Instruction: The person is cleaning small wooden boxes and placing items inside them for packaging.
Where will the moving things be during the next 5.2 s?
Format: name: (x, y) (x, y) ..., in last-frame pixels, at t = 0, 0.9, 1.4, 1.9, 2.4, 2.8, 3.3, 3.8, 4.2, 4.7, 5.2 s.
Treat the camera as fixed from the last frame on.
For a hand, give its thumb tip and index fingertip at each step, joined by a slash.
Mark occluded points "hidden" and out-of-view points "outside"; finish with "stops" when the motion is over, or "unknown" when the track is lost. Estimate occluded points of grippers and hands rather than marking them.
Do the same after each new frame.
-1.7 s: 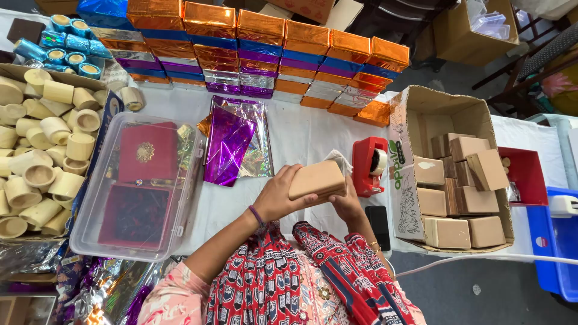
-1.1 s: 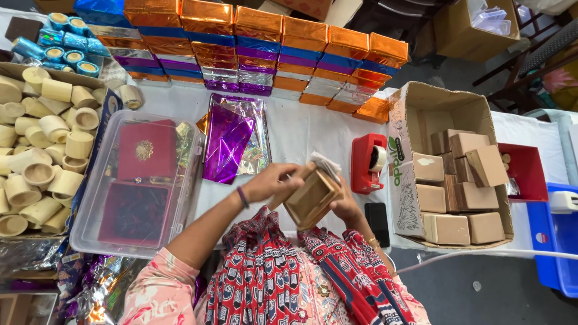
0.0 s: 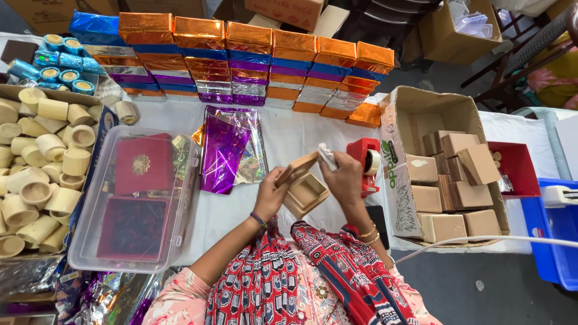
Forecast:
small hinged wooden box: (303, 187) (293, 192) (290, 194) (294, 194) (293, 191) (287, 166) (286, 165) (289, 162) (287, 161) (288, 168) (299, 181)
white wiping cloth: (327, 156) hidden hidden hidden hidden (304, 177) (313, 178) (296, 201) (289, 202) (330, 162) (326, 168)
left hand: (291, 179)/(292, 175) (289, 172)/(290, 174) (290, 175)/(290, 175) (292, 174)/(291, 175) (292, 171)/(293, 173) (267, 147)/(277, 151) (265, 149)/(272, 154) (275, 149)/(274, 142) (271, 150)/(271, 146) (266, 155)/(269, 154) (289, 170)/(292, 159)
right hand: (320, 159)/(328, 160) (301, 184)/(296, 173) (292, 195)/(285, 181) (307, 187)/(300, 174) (304, 191)/(295, 180) (314, 181)/(307, 174) (315, 183)/(314, 176) (293, 199)/(290, 192) (286, 198)/(284, 193) (324, 163)/(326, 157) (319, 168)/(318, 163)

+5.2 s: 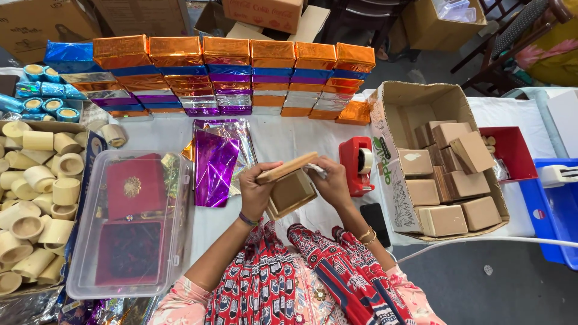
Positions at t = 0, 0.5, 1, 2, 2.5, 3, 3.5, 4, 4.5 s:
small hinged wooden box: (289, 185) (280, 180) (275, 178) (281, 163) (283, 166) (277, 170) (277, 173) (276, 174) (279, 177)
white wiping cloth: (315, 169) (313, 173) (310, 173) (284, 187) (293, 188) (291, 185) (301, 190) (310, 190) (326, 168)
left hand: (278, 175)/(279, 164) (263, 166)/(266, 161) (258, 165)/(260, 163) (280, 165)/(272, 150) (277, 162)/(271, 147) (265, 152)/(268, 152) (266, 156)/(267, 156) (262, 157)/(265, 155) (259, 159)/(264, 159)
right hand: (308, 170)/(306, 165) (305, 177)/(304, 171) (302, 178)/(301, 174) (279, 192)/(278, 183) (290, 192)/(287, 183) (312, 191)/(292, 183) (318, 195)/(300, 187) (320, 193)/(303, 183) (319, 169)/(319, 162)

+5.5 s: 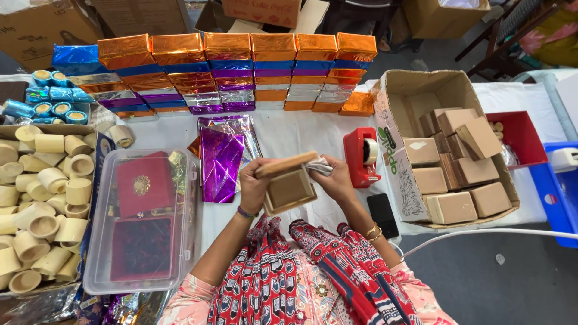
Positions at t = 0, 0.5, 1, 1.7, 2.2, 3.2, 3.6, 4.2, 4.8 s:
small hinged wooden box: (288, 183) (280, 178) (273, 176) (261, 175) (273, 178) (278, 170) (288, 187) (275, 194) (284, 174)
white wiping cloth: (319, 166) (319, 171) (320, 183) (303, 189) (307, 171) (336, 162) (302, 176) (284, 196) (299, 167)
left hand: (275, 169)/(275, 163) (260, 160)/(262, 160) (248, 162)/(260, 158) (232, 161)/(254, 153) (244, 164)/(256, 159) (281, 184)/(262, 164) (297, 196)/(288, 172) (288, 191)/(278, 179) (283, 185)/(282, 164)
right hand: (309, 170)/(309, 167) (309, 177)/(310, 176) (317, 187)/(312, 179) (308, 198)/(298, 183) (313, 185)/(303, 163) (334, 152)/(327, 144) (303, 175)/(288, 156) (273, 187)/(260, 179) (294, 162)/(287, 153)

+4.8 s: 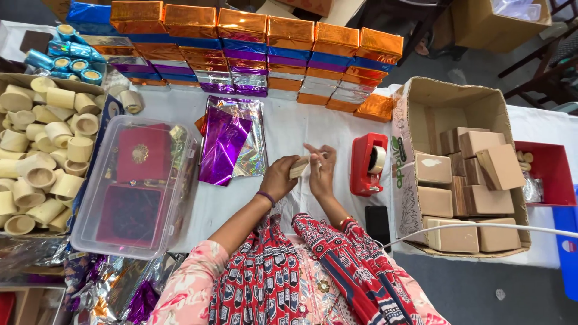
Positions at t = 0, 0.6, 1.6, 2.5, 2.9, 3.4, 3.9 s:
white wiping cloth: (315, 162) (324, 153) (285, 169) (306, 161) (307, 160) (302, 161) (287, 168)
left hand: (296, 177)/(299, 157) (289, 173)/(284, 158) stops
right hand: (312, 156)/(306, 146) (318, 151)/(316, 144) (289, 183)/(282, 171) (305, 174)/(296, 161) (306, 171)/(299, 159) (305, 169)/(298, 158) (291, 179)/(285, 166)

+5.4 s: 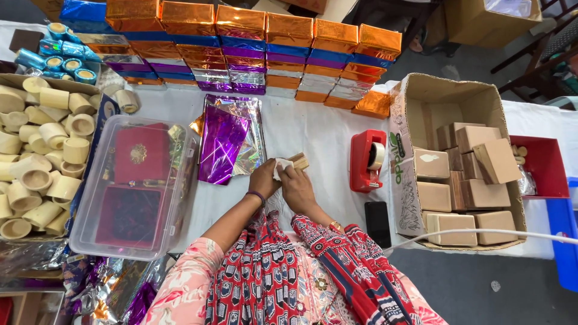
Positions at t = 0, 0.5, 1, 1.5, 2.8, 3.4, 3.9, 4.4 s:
white wiping cloth: (282, 167) (304, 161) (315, 160) (316, 160) (298, 169) (307, 165) (319, 161) (310, 162)
right hand: (287, 178)/(281, 164) (303, 174)/(296, 158) (316, 169)/(312, 156) (314, 170)/(311, 157) (304, 178)/(298, 165) (306, 176)/(300, 163) (317, 172)/(314, 160) (312, 173)/(309, 160)

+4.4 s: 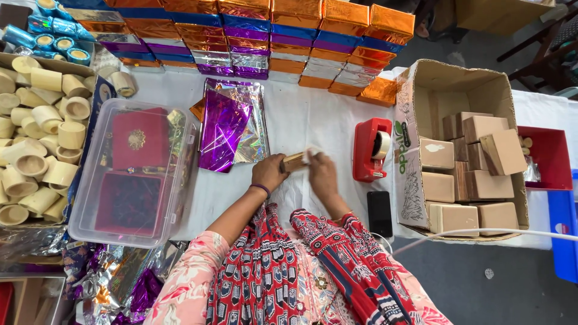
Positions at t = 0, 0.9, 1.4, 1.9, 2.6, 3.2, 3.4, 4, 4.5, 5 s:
small hinged wooden box: (295, 162) (293, 163) (281, 165) (291, 160) (289, 161) (298, 156) (290, 159) stops
white wiping cloth: (312, 153) (300, 153) (284, 160) (302, 149) (301, 152) (285, 160) (302, 149) (286, 160) (303, 152) (307, 148)
right hand: (313, 164)/(311, 150) (307, 164)/(303, 149) (291, 174)/(283, 161) (304, 160)/(302, 149) (299, 166)/(293, 154) (292, 171)/(284, 159) (302, 162)/(297, 149) (291, 173)/(284, 160) (302, 164)/(295, 153) (307, 160)/(302, 148)

